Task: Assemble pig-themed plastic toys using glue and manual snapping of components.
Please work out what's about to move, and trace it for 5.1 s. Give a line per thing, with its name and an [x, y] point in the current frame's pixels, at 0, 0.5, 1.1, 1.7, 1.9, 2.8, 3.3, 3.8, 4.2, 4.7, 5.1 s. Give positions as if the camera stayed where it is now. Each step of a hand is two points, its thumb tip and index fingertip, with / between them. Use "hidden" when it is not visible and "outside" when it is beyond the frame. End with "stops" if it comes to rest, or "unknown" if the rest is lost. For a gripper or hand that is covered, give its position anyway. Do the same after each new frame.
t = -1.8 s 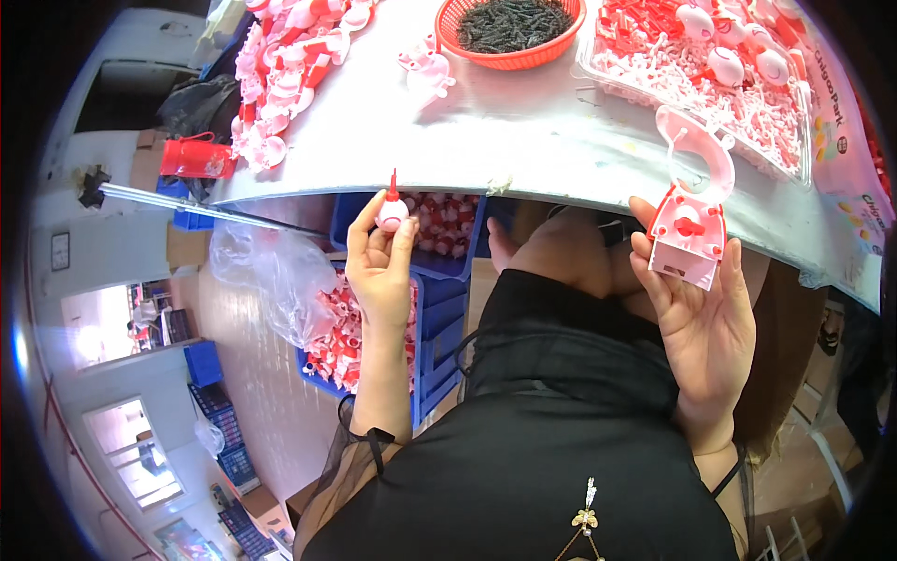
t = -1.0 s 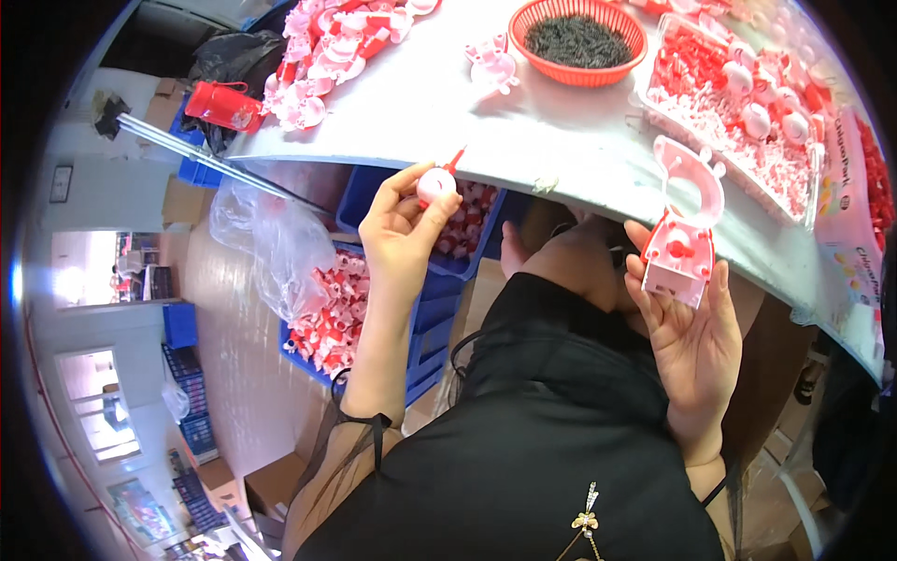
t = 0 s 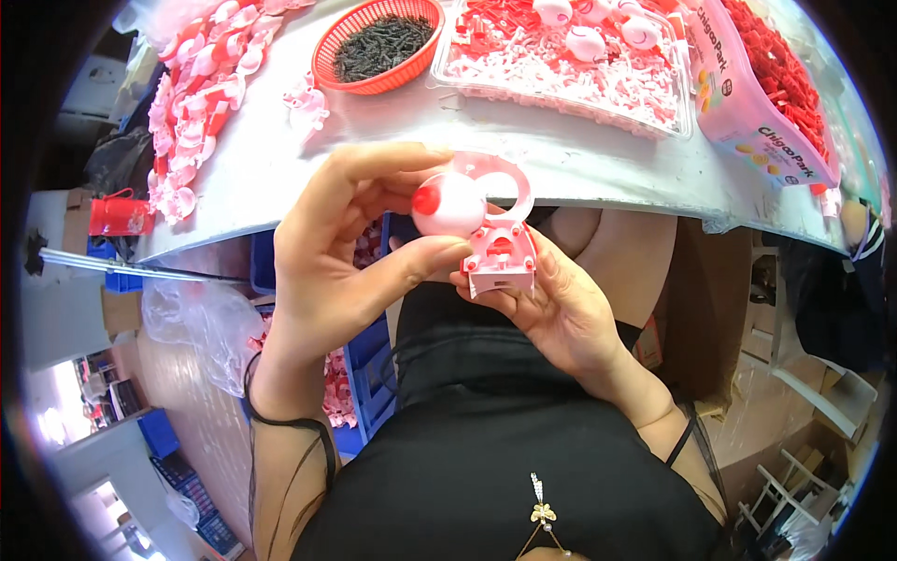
pink and red pig toy back shell: [499, 231] [499, 249] [488, 253] [500, 249] [505, 245] [510, 222] [587, 189] [623, 186] [605, 183] [598, 157] [595, 156]
round pink face insert with red stem: [450, 205] [483, 207] [482, 202] [494, 201] [502, 196] [508, 189] [593, 159] [627, 158] [609, 156] [605, 128] [602, 126]
small pale pink toy arm: hidden hidden hidden hidden hidden hidden hidden hidden [529, 71] [577, 117] [573, 147]
left hand: [465, 244]/[441, 161] [482, 233]/[483, 167] [488, 218]/[487, 178] [509, 218]/[502, 176] [502, 212]/[505, 170] [490, 255]/[500, 232] [540, 174]/[557, 147] [521, 49]/[520, 38] [521, 72]/[524, 59] [556, 122]/[576, 103] [562, 144]/[570, 134]
right hand: [550, 247]/[485, 215] [529, 273]/[487, 214] [524, 259]/[470, 229] [539, 251]/[492, 218] [548, 254]/[500, 221] [555, 244]/[504, 215] [634, 219]/[568, 190] [664, 220]/[609, 183] [657, 210]/[586, 178] [638, 187]/[584, 155] [636, 188]/[589, 154]

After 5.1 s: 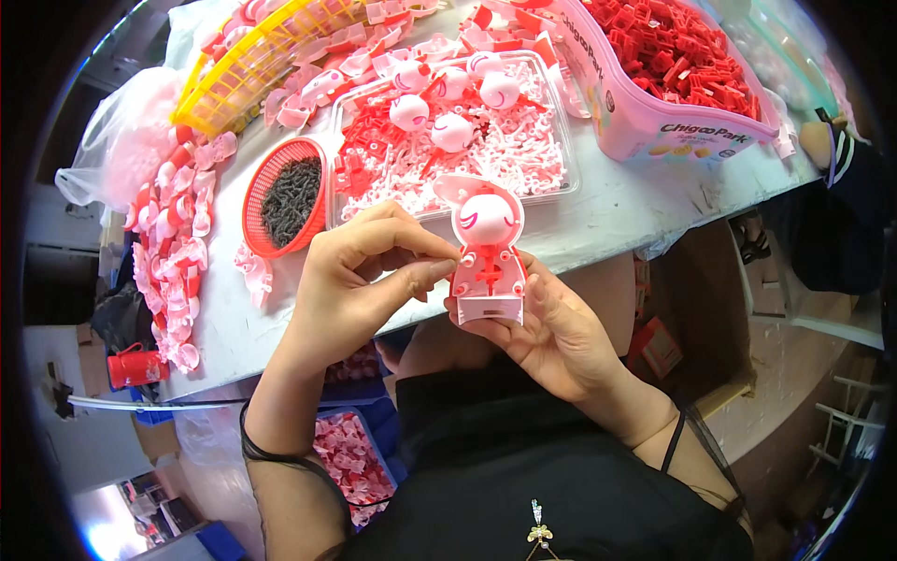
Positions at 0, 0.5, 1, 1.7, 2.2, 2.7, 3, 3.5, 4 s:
pink and red pig toy back shell: [488, 254] [491, 266] [523, 249] [463, 260] [459, 282] [462, 292] [469, 298] [455, 287] [454, 274]
round pink face insert with red stem: [486, 220] [490, 232] [524, 217] [459, 230] [446, 238] hidden hidden hidden [420, 232]
small pale pink toy arm: [455, 265] [458, 271] [488, 258] [425, 271] [419, 305] [422, 316] [419, 329] [416, 312] [413, 295]
small pale pink toy arm: hidden hidden [402, 180] [382, 151] [471, 234] [482, 250] [476, 258] [482, 263] [486, 246]
left hand: [444, 267]/[449, 254] [457, 272]/[443, 261] [398, 189]/[399, 177] [375, 153]/[377, 148] [439, 249]/[452, 234] [441, 288]/[463, 266] [446, 302]/[467, 276] [457, 276]/[464, 263] [465, 252]/[473, 209]
right hand: [533, 274]/[488, 249] [536, 290]/[492, 260] [568, 276]/[524, 243] [502, 279]/[467, 254] [515, 266]/[459, 273] [518, 259]/[456, 274] [516, 264]/[457, 281] [496, 260]/[447, 268] [504, 258]/[454, 265]

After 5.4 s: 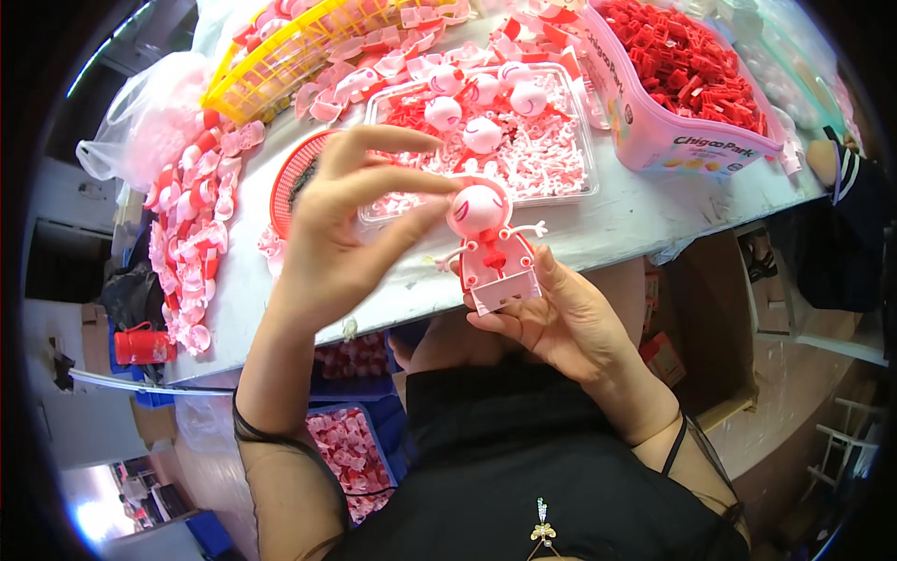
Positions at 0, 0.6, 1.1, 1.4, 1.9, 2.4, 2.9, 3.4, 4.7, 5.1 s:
pink and red pig toy back shell: [489, 245] [624, 200] [613, 203] [607, 207] [603, 211] [595, 212] [574, 213] [546, 214] [542, 209] [551, 220]
round pink face insert with red stem: [478, 209] [633, 170] [622, 176] [616, 178] [611, 183] [603, 183] [582, 184] [554, 185] [551, 180] [559, 188]
small pale pink toy arm: [448, 259] [587, 188] [576, 195] [571, 198] [566, 201] [558, 204] [537, 209] [510, 210] [508, 199] [509, 210]
small pale pink toy arm: [528, 229] [661, 222] [648, 227] [642, 229] [638, 232] [630, 232] [610, 232] [581, 230] [582, 226] [587, 237]
tiny metal spring: hidden hidden hidden hidden hidden hidden hidden [498, 150] [535, 227] [543, 237]
left hand: [434, 209]/[448, 189] [463, 158]/[464, 143] [485, 152]/[496, 143] [485, 150]/[499, 144] [472, 158]/[480, 147] [475, 163]/[482, 154] [478, 159]/[489, 146] [471, 165]/[480, 147] [297, 153]/[301, 142] [282, 207]/[277, 203]
right hand: [547, 244]/[492, 240] [661, 232]/[611, 198] [645, 242]/[598, 202] [637, 243]/[593, 202] [632, 245]/[591, 206] [623, 245]/[585, 209] [604, 248]/[568, 214] [572, 245]/[541, 210] [567, 241]/[526, 213] [582, 256]/[530, 218]

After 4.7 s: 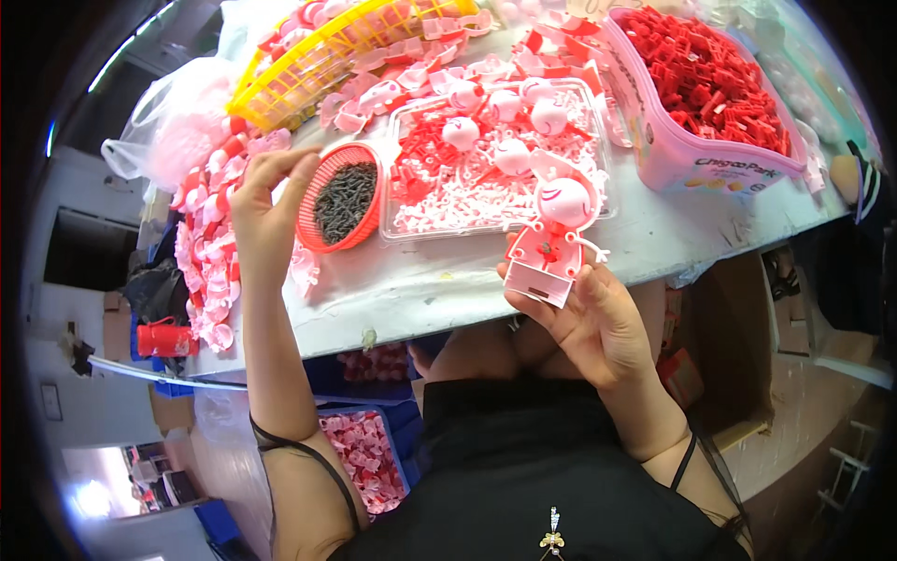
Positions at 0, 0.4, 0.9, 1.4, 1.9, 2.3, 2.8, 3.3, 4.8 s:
pink and red pig toy back shell: [555, 231] [563, 242] [518, 261] [501, 273] [465, 288] [422, 292] [402, 279] [392, 280] [434, 283]
round pink face insert with red stem: [565, 202] [572, 211] [525, 229] [506, 242] [469, 256] [426, 262] [388, 252] [377, 248] hidden
small pale pink toy arm: [521, 222] [522, 232] [480, 255] [461, 271] [426, 285] [389, 292] hidden hidden hidden
small pale pink toy arm: [594, 250] [599, 260] [559, 277] [538, 289] [504, 301] [458, 306] [398, 317] [386, 315] [428, 311]
pink and red pig toy front shell: [304, 269] [304, 269] [272, 259] [298, 284] [304, 278] [274, 285] [324, 276] [321, 266] [386, 271]
tiny metal spring: [548, 250] [555, 260] [514, 282] [497, 294] [463, 308] hidden hidden hidden hidden
left hand: [316, 171]/[321, 160] [304, 221]/[299, 217] [267, 283]/[266, 273] [260, 247]/[255, 243] [315, 295]/[288, 279] [286, 324]/[260, 295] [350, 358]/[314, 284] [348, 347]/[311, 277] [378, 338]/[348, 285]
right hand: [578, 265]/[540, 235] [592, 281]/[544, 239] [548, 298]/[505, 251] [527, 313]/[488, 266] [479, 330]/[457, 277] [438, 331]/[418, 279] [392, 347]/[395, 267] [384, 345]/[395, 262] [418, 339]/[414, 278]

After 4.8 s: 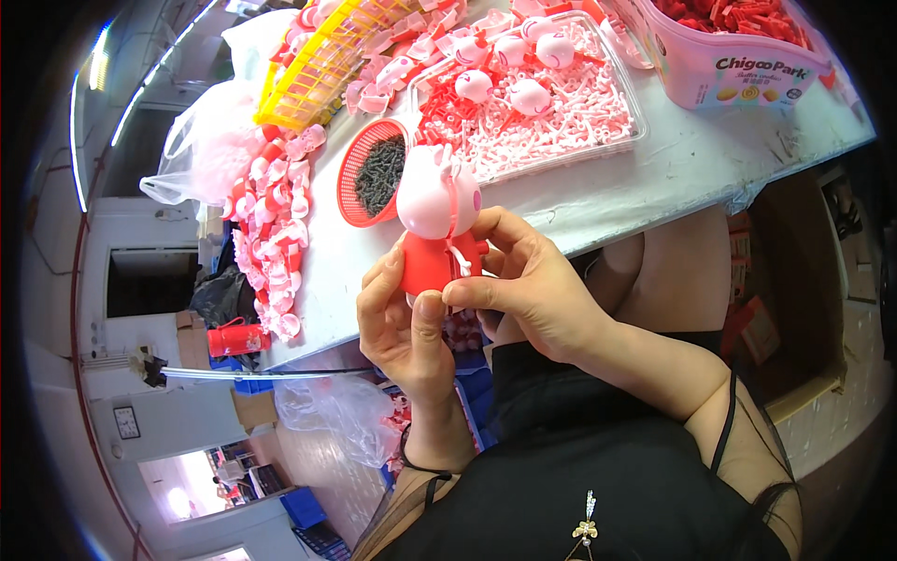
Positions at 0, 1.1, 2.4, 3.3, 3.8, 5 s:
pink and red pig toy back shell: [464, 231] [468, 275] [557, 408] [545, 354] [551, 350] [554, 352]
small pale pink toy arm: hidden hidden [548, 399] [520, 351] [526, 352] [529, 357]
small pale pink toy arm: [461, 261] [440, 290] hidden [568, 358] [574, 357] hidden
pink and red pig toy front shell: [426, 231] [449, 265] [565, 396] [557, 355] [562, 353] [565, 355]
left hand: [414, 294]/[383, 248] [484, 313]/[411, 264] [555, 426]/[539, 383] [534, 377]/[530, 357] [545, 376]/[542, 347] [563, 389]/[551, 352]
right hand: [450, 289]/[447, 230] [474, 331]/[479, 256] [571, 415]/[554, 382] [559, 311]/[545, 307] [562, 313]/[551, 305] [548, 345]/[548, 303]

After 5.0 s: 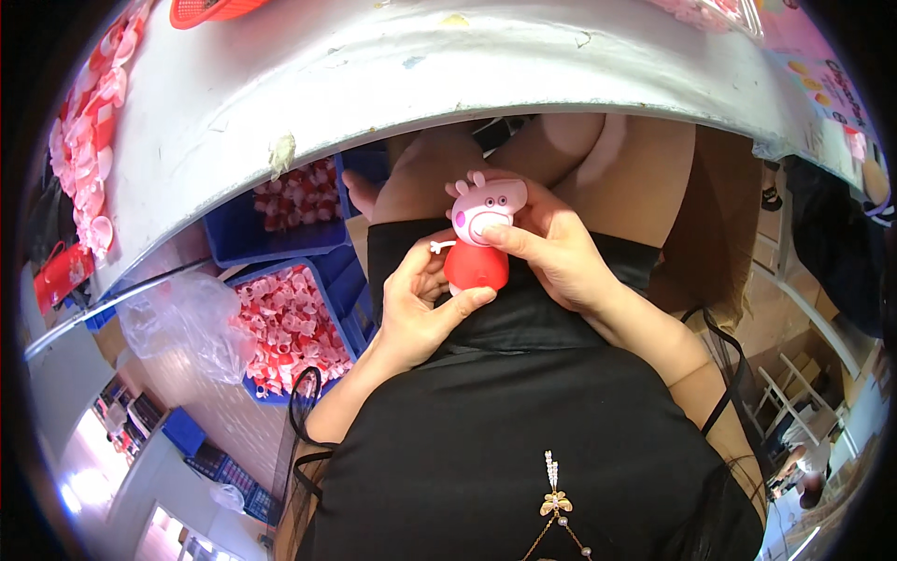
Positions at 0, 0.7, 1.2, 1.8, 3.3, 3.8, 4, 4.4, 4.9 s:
pink and red pig toy back shell: [481, 240] [481, 237] [481, 240] [484, 266] [443, 312] [455, 312] [459, 311] [471, 314] [455, 301]
small pale pink toy arm: [442, 245] [441, 242] [444, 250] [444, 274] hidden hidden hidden hidden hidden
small pale pink toy arm: hidden [516, 246] [517, 240] hidden [457, 297] [463, 298] [465, 298] [469, 303] [467, 277]
pink and red pig toy front shell: [481, 241] [481, 239] [481, 242] [484, 267] [439, 291] [453, 291] [457, 292] [468, 298] [452, 281]
left hand: [489, 292]/[467, 238] [488, 293]/[469, 237] [496, 294]/[467, 237] [487, 310]/[466, 256] [429, 326]/[412, 285] [457, 323]/[446, 298] [457, 326]/[449, 296] [465, 329]/[456, 306] [423, 300]/[424, 261]
right hand: [487, 233]/[475, 168] [496, 209]/[474, 167] [499, 186]/[472, 176] [492, 242]/[474, 211] [478, 335]/[454, 274] [481, 326]/[464, 273] [481, 325]/[464, 274] [482, 327]/[467, 283] [479, 318]/[471, 259]

